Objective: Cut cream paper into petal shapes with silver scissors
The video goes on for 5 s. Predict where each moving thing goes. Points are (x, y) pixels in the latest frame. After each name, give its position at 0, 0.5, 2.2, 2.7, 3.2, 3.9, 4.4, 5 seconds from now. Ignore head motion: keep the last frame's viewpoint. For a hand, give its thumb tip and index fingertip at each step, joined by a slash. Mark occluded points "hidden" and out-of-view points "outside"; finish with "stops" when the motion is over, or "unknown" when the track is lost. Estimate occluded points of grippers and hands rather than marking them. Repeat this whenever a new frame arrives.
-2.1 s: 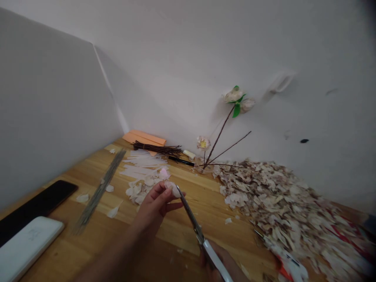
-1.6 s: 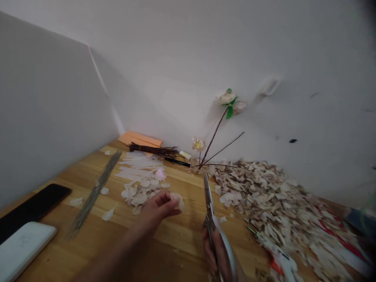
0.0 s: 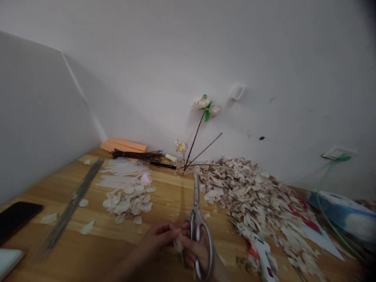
silver scissors: (196, 213) (199, 212) hidden hidden (213, 209) (235, 206) (237, 189) (238, 177)
cream paper petal: (178, 242) (179, 237) (148, 206) hidden hidden hidden hidden hidden
left hand: (178, 229)/(175, 237) (175, 228)/(172, 232) (150, 208)/(150, 209) (161, 208)/(163, 210) (159, 205)/(160, 203) (157, 205)/(158, 200) stops

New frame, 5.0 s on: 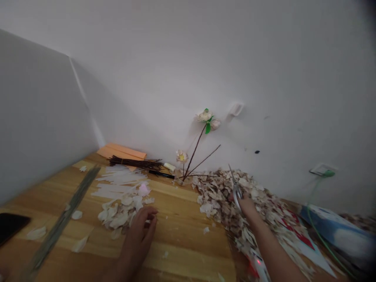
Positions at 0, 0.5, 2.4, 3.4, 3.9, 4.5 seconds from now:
silver scissors: (236, 190) (231, 191) (198, 200) (221, 208) (229, 208) (191, 224)
left hand: (155, 219)/(157, 214) (155, 219)/(157, 215) (159, 224)/(162, 220) (165, 232)/(165, 222) (167, 233)/(167, 224) (183, 264)/(177, 238)
right hand: (232, 194)/(234, 197) (224, 192)/(225, 199) (198, 209)/(199, 207) (226, 217)/(229, 217) (218, 221)/(223, 222) (182, 255)/(190, 248)

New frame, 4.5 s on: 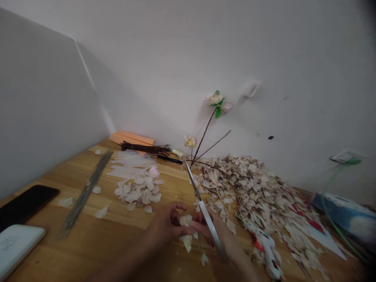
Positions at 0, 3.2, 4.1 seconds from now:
silver scissors: (200, 201) (204, 210) (203, 209)
left hand: (193, 232)/(186, 212) (185, 215)/(186, 216) (181, 216)/(186, 211)

